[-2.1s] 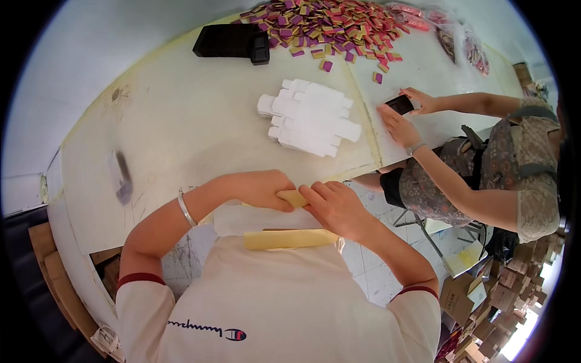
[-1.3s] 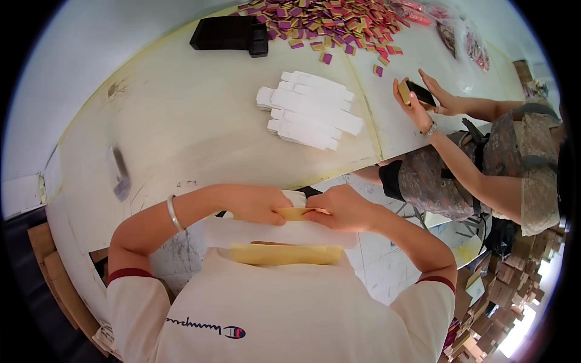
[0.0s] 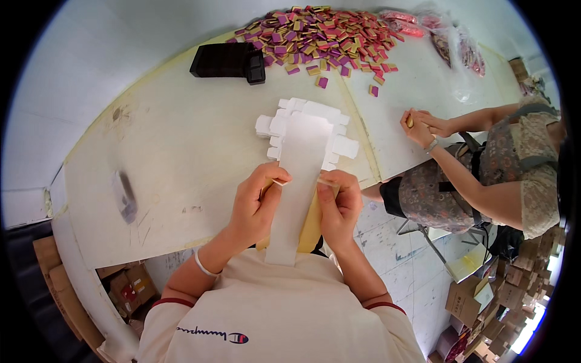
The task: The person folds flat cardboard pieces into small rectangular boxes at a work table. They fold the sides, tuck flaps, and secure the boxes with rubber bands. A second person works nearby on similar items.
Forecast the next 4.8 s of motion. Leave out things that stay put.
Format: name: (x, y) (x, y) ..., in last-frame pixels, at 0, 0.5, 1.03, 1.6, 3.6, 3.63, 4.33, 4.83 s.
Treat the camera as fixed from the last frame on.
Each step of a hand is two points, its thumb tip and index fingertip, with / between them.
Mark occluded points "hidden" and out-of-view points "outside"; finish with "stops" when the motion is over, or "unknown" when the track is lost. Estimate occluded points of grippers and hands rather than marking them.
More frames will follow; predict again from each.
gold and white cardboard box blank: (298, 186) (298, 190) (299, 185) (289, 183) (234, 167) (236, 166) (240, 163) (180, 184)
left hand: (273, 185)/(285, 179) (285, 181)/(294, 172) (293, 178)/(298, 162) (294, 177)/(295, 148) (209, 148)/(224, 145) (208, 147)/(224, 144) (217, 139)/(235, 140) (150, 178)/(162, 169)
right hand: (323, 185)/(320, 177) (322, 184)/(312, 170) (304, 181)/(308, 166) (301, 172)/(308, 150) (264, 267)/(272, 257) (266, 266)/(274, 256) (295, 206)/(303, 192) (278, 206)/(268, 188)

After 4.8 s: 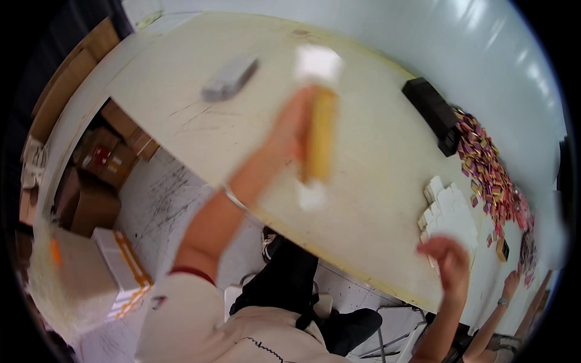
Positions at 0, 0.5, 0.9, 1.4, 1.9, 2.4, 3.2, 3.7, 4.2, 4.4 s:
gold and white cardboard box blank: (318, 134) (198, 89) (194, 119) (387, 219) (398, 221) (400, 228) (377, 251) (364, 253) (382, 204) (365, 256)
stack of clear plastic sheets: (231, 77) (231, 77) (242, 98) (481, 258) (504, 279) stops
single clear plastic sheet: hidden hidden hidden hidden (286, 156) (286, 156) (296, 148) (387, 54) (490, 242) hidden
left hand: (304, 86)/(323, 98) (198, 62)/(203, 73) (213, 84)/(217, 99) (402, 166)/(414, 186) (399, 181)/(412, 206) (412, 190)/(416, 203) (315, 145)/(296, 113) (388, 57)/(379, 39) (508, 236)/(500, 226) (496, 207)/(496, 189)
right hand: (440, 265)/(421, 239) (244, 70)/(251, 90) (237, 90)/(256, 95) (491, 269)/(490, 261) (475, 262)/(486, 248) (422, 208)/(426, 203) (395, 225)/(397, 222) (382, 225)/(382, 222) (371, 231)/(372, 220) (381, 225)/(381, 219)

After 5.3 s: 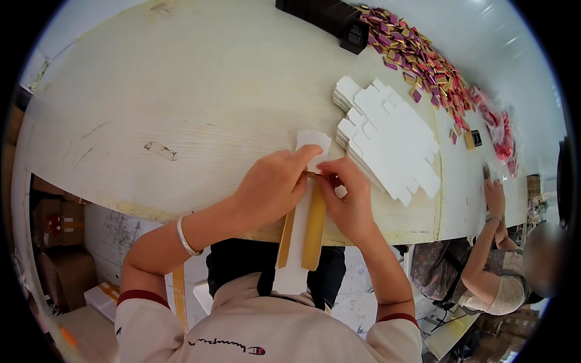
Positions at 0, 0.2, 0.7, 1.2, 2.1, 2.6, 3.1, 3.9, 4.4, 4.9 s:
gold and white cardboard box blank: (301, 221) (304, 223) (297, 231) (295, 233) (294, 241) (294, 241) (297, 249) (299, 261) (313, 226) (296, 229)
left hand: (304, 177)/(311, 167) (302, 184)/(308, 176) (296, 194)/(302, 187) (294, 205)/(304, 196) (290, 224)/(296, 214) (293, 223)/(297, 211) (296, 222)/(300, 214) (295, 226)/(286, 203) (309, 189)/(310, 181) (298, 177)/(295, 174)
right hand: (319, 178)/(321, 173) (316, 184)/(319, 177) (313, 196)/(315, 182) (314, 208)/(314, 198) (308, 227)/(312, 207) (309, 226)/(306, 211) (314, 200)/(321, 184) (320, 232)/(309, 216) (324, 186)/(316, 176) (304, 189)/(312, 162)

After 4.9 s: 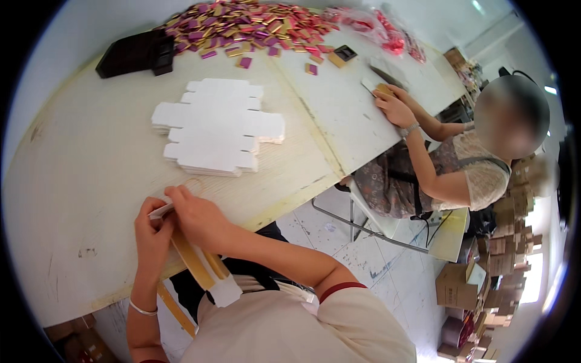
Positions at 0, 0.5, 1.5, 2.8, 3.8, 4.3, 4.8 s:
gold and white cardboard box blank: (195, 252) (203, 235) (213, 226) (197, 227) (192, 243) (201, 227) (202, 221)
left hand: (171, 212)/(167, 212) (176, 199)/(173, 203) (189, 202)/(186, 179) (193, 238)/(190, 234) (186, 251)/(183, 243) (198, 239)/(193, 233) (179, 206)/(168, 181)
right hand: (182, 218)/(171, 195) (209, 222)/(199, 194) (220, 217)/(210, 190) (204, 227)/(189, 196) (194, 235)/(184, 206) (201, 225)/(188, 195) (209, 211)/(206, 199)

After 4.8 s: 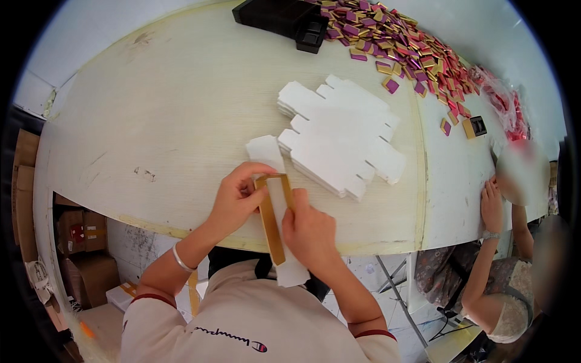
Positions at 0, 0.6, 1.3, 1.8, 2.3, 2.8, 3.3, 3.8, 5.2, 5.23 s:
gold and white cardboard box blank: (278, 216) (258, 237) (254, 244) (248, 253) (249, 255) (248, 258) (250, 259) (250, 258) (254, 264) (256, 263)
left hand: (264, 189)/(265, 160) (258, 202)/(258, 198) (250, 211)/(258, 205) (244, 213)/(252, 207) (248, 213)/(248, 209) (242, 218)/(248, 219) (238, 225)/(240, 225) (250, 227)/(255, 214) (250, 219)/(252, 217) (249, 220)/(252, 218)
right hand: (290, 210)/(294, 198) (267, 213)/(272, 199) (270, 197)/(276, 187) (268, 216)/(268, 208) (271, 217)/(266, 211) (272, 224)/(263, 218) (276, 234)/(259, 220) (265, 233)/(265, 211) (282, 227)/(273, 218) (283, 229)/(274, 219)

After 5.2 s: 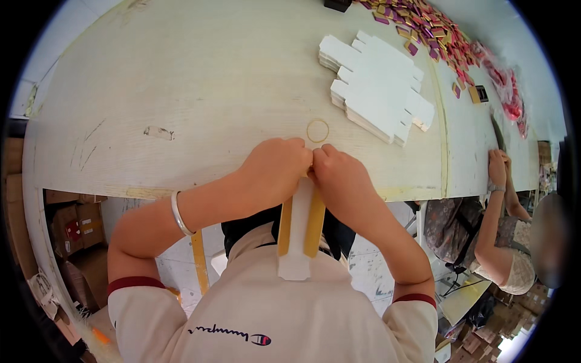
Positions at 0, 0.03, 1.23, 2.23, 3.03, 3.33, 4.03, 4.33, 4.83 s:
gold and white cardboard box blank: (300, 218) (302, 217) (319, 213) (323, 212) (320, 213) (321, 212) (320, 214) (317, 217) (308, 214)
left hand: (293, 169)/(295, 167) (292, 170)/(295, 168) (314, 170)/(311, 165) (312, 164)/(316, 159) (307, 173)/(315, 162) (309, 167)/(315, 160) (302, 178)/(312, 162) (292, 189)/(303, 162) (287, 167)/(299, 149)
right hand: (327, 176)/(318, 166) (327, 177)/(318, 167) (328, 169)/(327, 159) (329, 165)/(326, 153) (332, 171)/(326, 162) (335, 167)/(327, 159) (340, 179)/(328, 170) (331, 186)/(323, 181) (318, 184)/(319, 165)

